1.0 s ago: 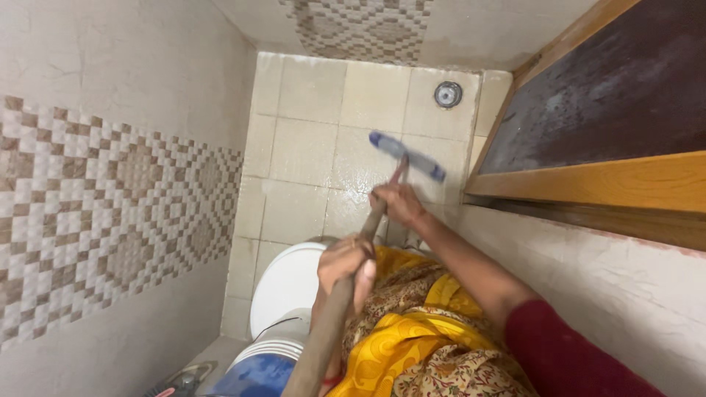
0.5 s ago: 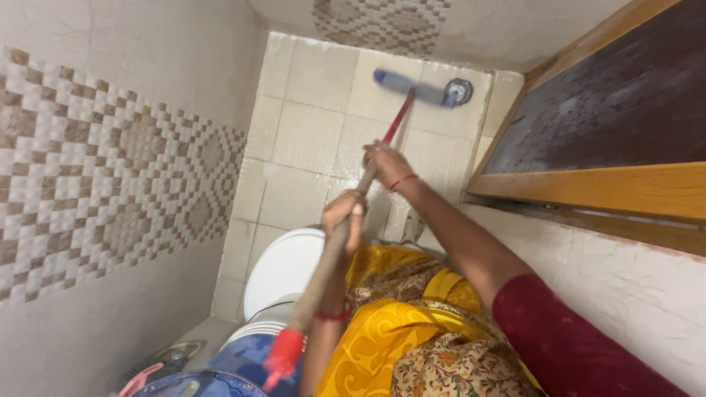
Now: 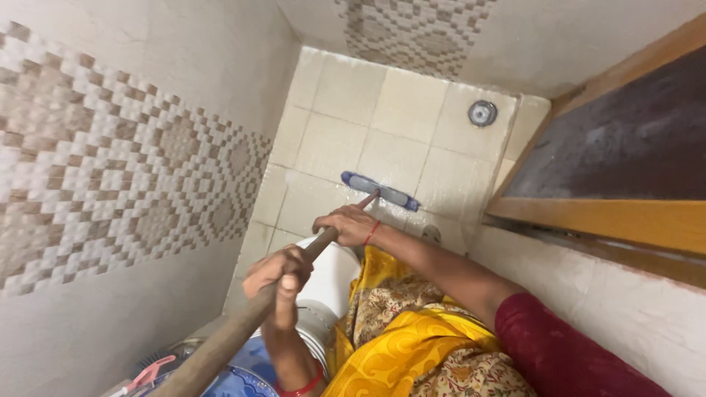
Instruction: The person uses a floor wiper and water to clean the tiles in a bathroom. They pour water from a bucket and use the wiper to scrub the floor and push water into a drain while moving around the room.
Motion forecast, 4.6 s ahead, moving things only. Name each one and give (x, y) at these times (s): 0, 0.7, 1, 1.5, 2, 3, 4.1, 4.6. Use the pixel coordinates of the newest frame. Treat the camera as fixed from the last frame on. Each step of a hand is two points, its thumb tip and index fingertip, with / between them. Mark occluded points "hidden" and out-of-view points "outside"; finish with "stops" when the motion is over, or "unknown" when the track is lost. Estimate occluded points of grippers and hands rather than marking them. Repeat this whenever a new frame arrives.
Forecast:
long-handled floor wiper with blue head: (318, 245) (353, 176) (284, 235) (287, 188) (287, 151) (267, 109) (217, 159) (210, 140)
left hand: (292, 278)/(299, 280) (340, 195)/(345, 200) (227, 250)/(243, 272) (237, 215)/(251, 230) (229, 155)/(243, 172) (203, 111)/(223, 127) (132, 180)/(153, 193) (127, 154)/(149, 156)
right hand: (328, 234)/(316, 231) (365, 165)/(361, 155) (305, 225)/(297, 223) (309, 171)/(307, 170) (316, 138)/(309, 138) (304, 102)/(301, 96) (263, 145)/(257, 142) (255, 125)/(252, 123)

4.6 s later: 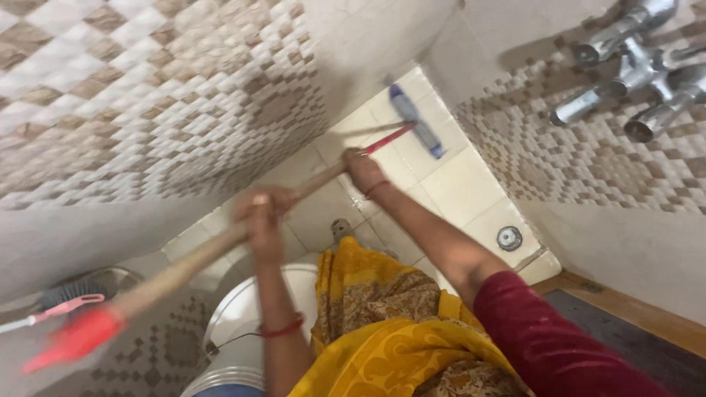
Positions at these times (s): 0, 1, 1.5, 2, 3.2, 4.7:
long-handled floor wiper with blue head: (319, 180) (336, 121) (241, 185) (285, 169) (392, 212) outside
left hand: (263, 193)/(282, 205) (297, 111)/(310, 123) (105, 212)/(137, 233) (189, 193)/(203, 206) (394, 220)/(397, 233) outside
right hand: (347, 164)/(346, 161) (370, 115)/(370, 110) (284, 175)/(284, 172) (320, 154)/(318, 150) (400, 196)/(397, 193) outside

